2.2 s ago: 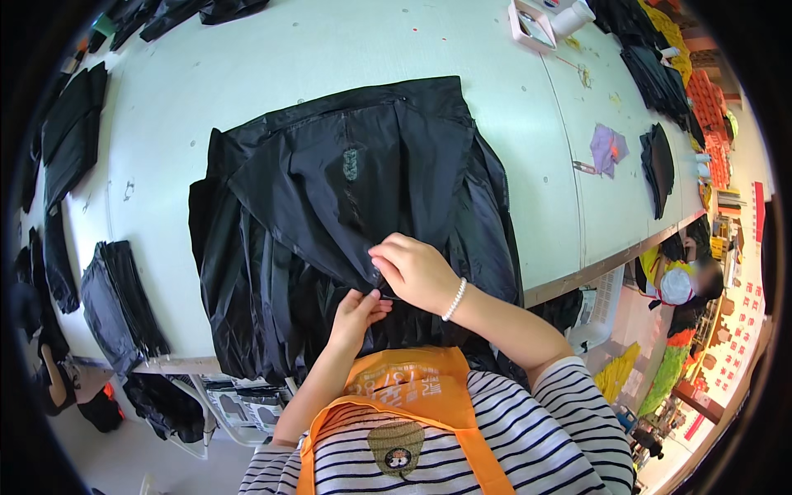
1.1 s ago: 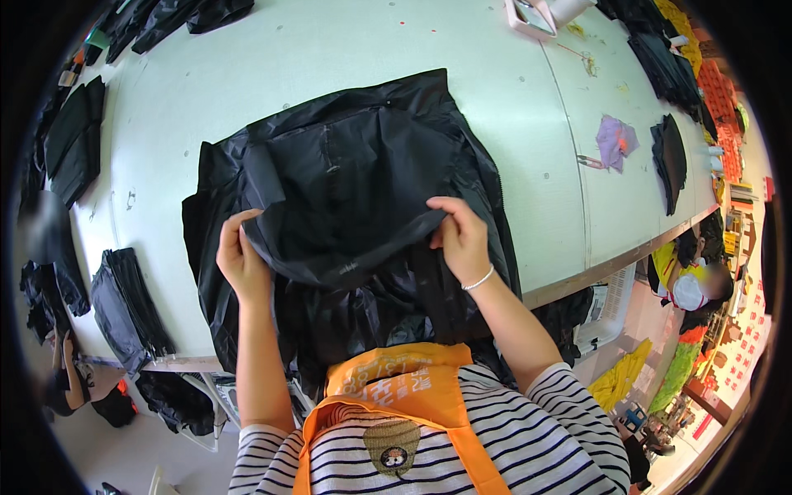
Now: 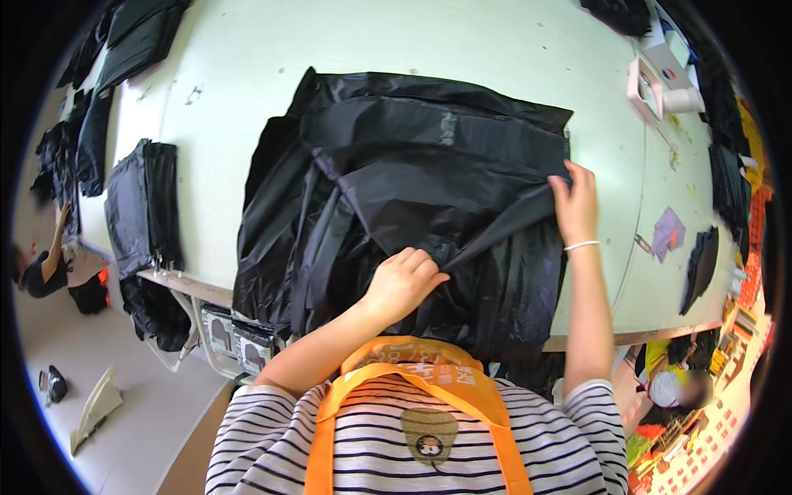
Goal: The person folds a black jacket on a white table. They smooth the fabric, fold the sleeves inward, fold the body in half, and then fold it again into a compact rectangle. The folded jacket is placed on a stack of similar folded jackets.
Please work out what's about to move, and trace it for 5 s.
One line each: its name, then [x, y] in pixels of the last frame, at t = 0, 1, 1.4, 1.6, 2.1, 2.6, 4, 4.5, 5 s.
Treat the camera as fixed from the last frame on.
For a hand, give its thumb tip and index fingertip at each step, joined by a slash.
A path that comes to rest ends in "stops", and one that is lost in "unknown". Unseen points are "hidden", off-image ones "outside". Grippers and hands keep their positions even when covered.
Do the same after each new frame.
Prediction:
black jacket: [402, 223] [426, 223] [428, 224] [434, 221] [432, 210] [418, 210] [417, 216] [409, 217] [420, 212]
left hand: [442, 280]/[430, 275] [321, 138]/[318, 131] [436, 256]/[441, 216] [390, 214]/[375, 174] [334, 144]/[330, 133] [423, 189]/[441, 161] [419, 242]/[431, 211] [422, 187]/[422, 168] [421, 211]/[425, 186]
right hand: [555, 176]/[569, 166] [420, 296]/[414, 276] [471, 223]/[482, 193] [539, 216]/[568, 210] [426, 197]/[435, 160] [483, 161]/[482, 135] [444, 197]/[454, 200] [434, 200]/[435, 187] [438, 210]/[430, 195]

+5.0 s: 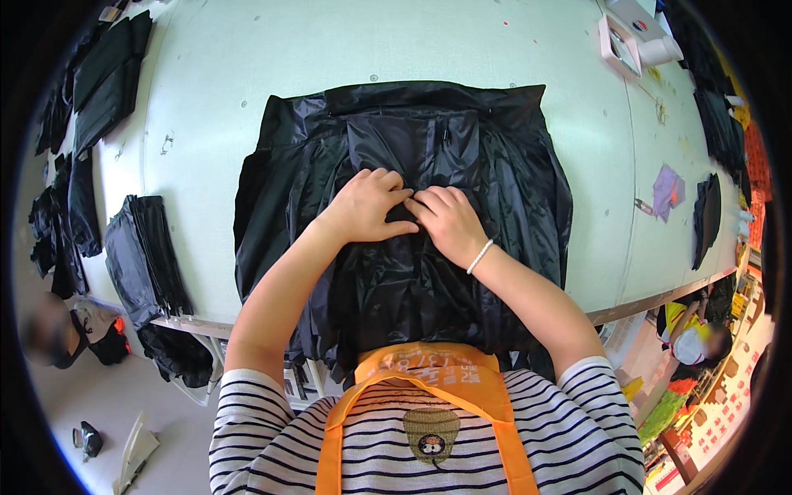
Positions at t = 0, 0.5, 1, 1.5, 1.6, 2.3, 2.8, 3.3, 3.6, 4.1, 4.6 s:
left hand: [407, 221]/[406, 195] [394, 199]/[398, 185] [395, 172]/[394, 159] [400, 153]/[398, 139] [394, 143]/[391, 132] [367, 101]/[362, 89] [364, 87]/[367, 83] [434, 126]/[436, 90] [453, 118]/[455, 86] [473, 122]/[475, 93] [500, 111]/[476, 105]
right hand: [423, 217]/[413, 203] [409, 206]/[410, 194] [412, 177]/[415, 169] [413, 147]/[412, 144] [410, 143]/[411, 142] [418, 133]/[421, 120] [411, 96]/[425, 101] [447, 95]/[443, 76] [481, 94]/[476, 70] [486, 103]/[491, 100] [499, 105]/[495, 96]

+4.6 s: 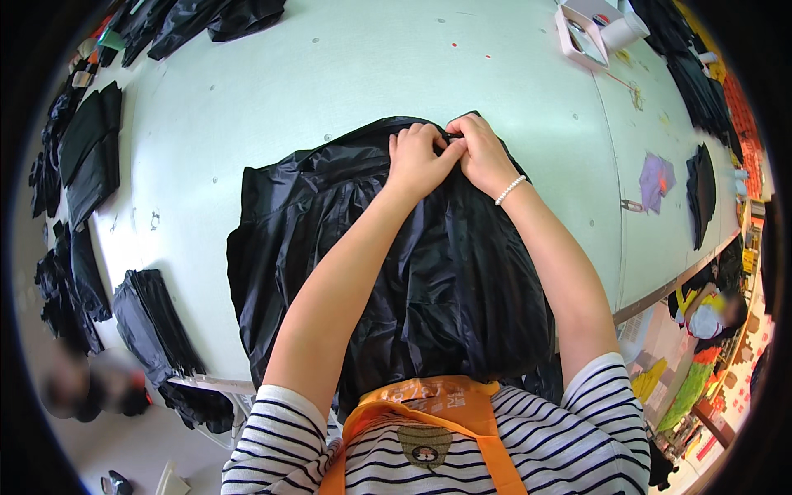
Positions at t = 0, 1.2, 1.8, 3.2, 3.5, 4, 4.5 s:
black jacket: [396, 257] [406, 261] [396, 273] [382, 300] [388, 300] stops
small thread snips: [631, 205] [631, 205] hidden [236, 296] [252, 278] [245, 286] [254, 271]
left hand: [461, 147]/[436, 144] [232, 214]/[218, 212] [258, 233]/[260, 229] [279, 279]/[277, 258] [289, 270]/[287, 250] [282, 267]/[261, 246] [282, 269]/[277, 257]
right hand: [459, 140]/[452, 131] [615, 210]/[620, 184] [612, 222]/[617, 215] [264, 271]/[263, 263] [277, 266]/[280, 252] [270, 261]/[273, 257] [269, 256]/[285, 251]

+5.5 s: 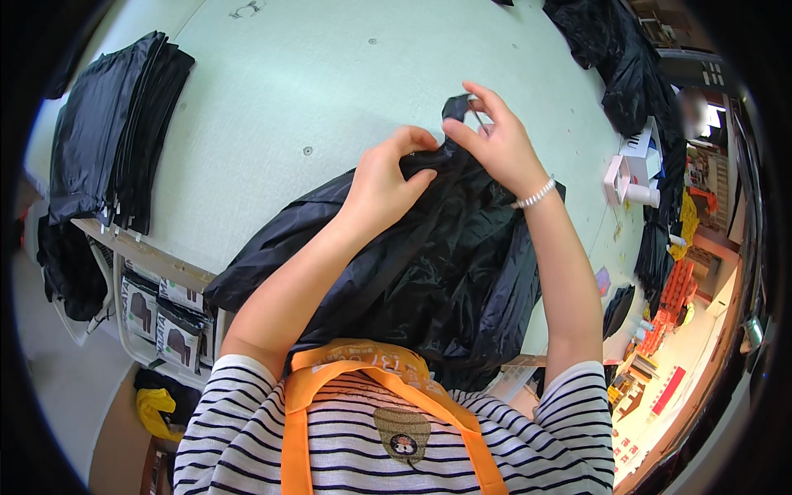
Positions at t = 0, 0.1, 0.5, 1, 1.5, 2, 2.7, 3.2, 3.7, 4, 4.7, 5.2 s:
black jacket: [411, 262] [412, 261] [410, 257] [409, 260] [408, 260] [413, 261] [410, 262] [414, 263] [411, 264] [428, 248] [470, 258] [510, 289]
small thread snips: [479, 121] [474, 113] [493, 90] [451, 144] [451, 145] [451, 118] [478, 132] [465, 152] [471, 152] [538, 163] [579, 240] [585, 288]
left hand: [432, 171]/[431, 147] [435, 169]/[433, 140] [422, 149]/[427, 145] [420, 144]/[428, 140] [420, 144]/[429, 139] [434, 149]/[429, 142] [429, 152]/[431, 146] [427, 152]/[431, 147] [426, 154]/[429, 149] [390, 131]/[377, 106] [526, 253]/[531, 241] [529, 251]/[526, 241]
right hand: [450, 121]/[462, 105] [445, 108]/[450, 92] [477, 93]/[495, 88] [442, 151]/[453, 133] [447, 151]/[454, 137] [452, 132]/[449, 118] [455, 134]/[456, 137] [459, 157]/[467, 153] [455, 156]/[460, 155] [520, 157]/[525, 146] [568, 235]/[568, 228] [572, 301]/[572, 291]

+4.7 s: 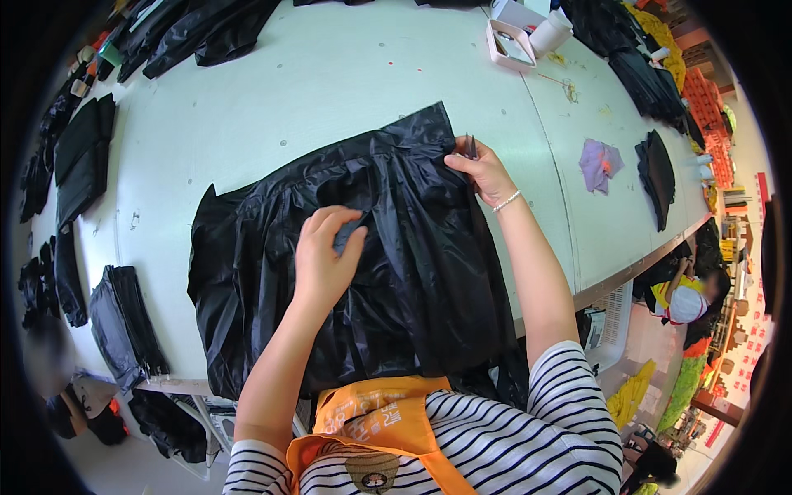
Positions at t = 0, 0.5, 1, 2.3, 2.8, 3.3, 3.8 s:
black jacket: [359, 266] [347, 284] [357, 406] [309, 387] [320, 232] [322, 240] [340, 291]
small thread snips: [470, 148] [435, 215] hidden hidden hidden hidden [395, 336]
left hand: [359, 232]/[354, 218] [373, 225]/[376, 214] [376, 484]/[387, 483] unknown
right hand: [445, 158]/[447, 149] [417, 248]/[403, 237] [338, 324]/[312, 307] unknown

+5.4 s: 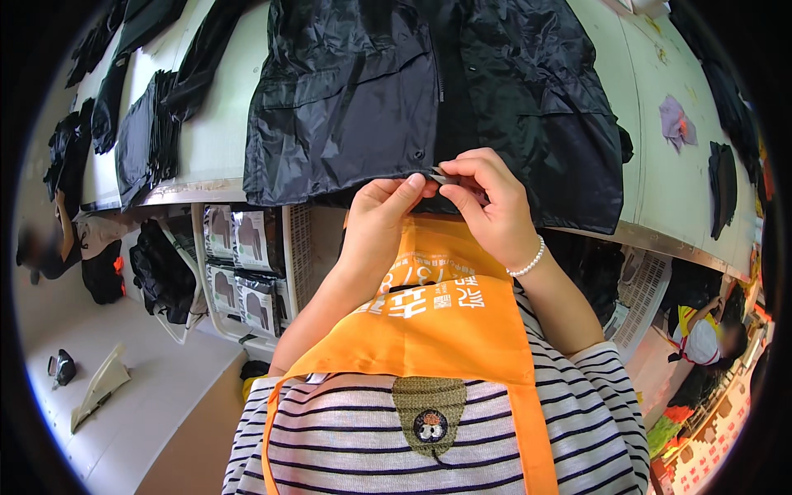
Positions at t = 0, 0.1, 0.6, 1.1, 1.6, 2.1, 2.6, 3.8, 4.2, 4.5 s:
black jacket: [433, 87] [431, 87] [390, 75] [341, 57] [258, 44] [226, 50] stops
small thread snips: [447, 178] [445, 179] [442, 159] [338, 119] [257, 99] [204, 91] [192, 118] [201, 97] [205, 82] [192, 102]
left hand: [414, 177]/[426, 185] [412, 178]/[425, 186] [417, 176]/[433, 188] [183, 113]/[184, 126] [214, 138]/[208, 129] [182, 121]/[190, 117] [189, 108]/[202, 107] [182, 106]/[198, 103] [181, 103]/[195, 104] [176, 101]/[194, 99]
right hand: [445, 189]/[449, 171] [445, 185]/[448, 171] [438, 167]/[440, 150] [268, 149]/[267, 144] [198, 97]/[199, 91] [192, 103]/[196, 106] [193, 109]/[185, 101] [191, 108]/[190, 95] [193, 86]/[200, 84] [186, 110]/[194, 99]

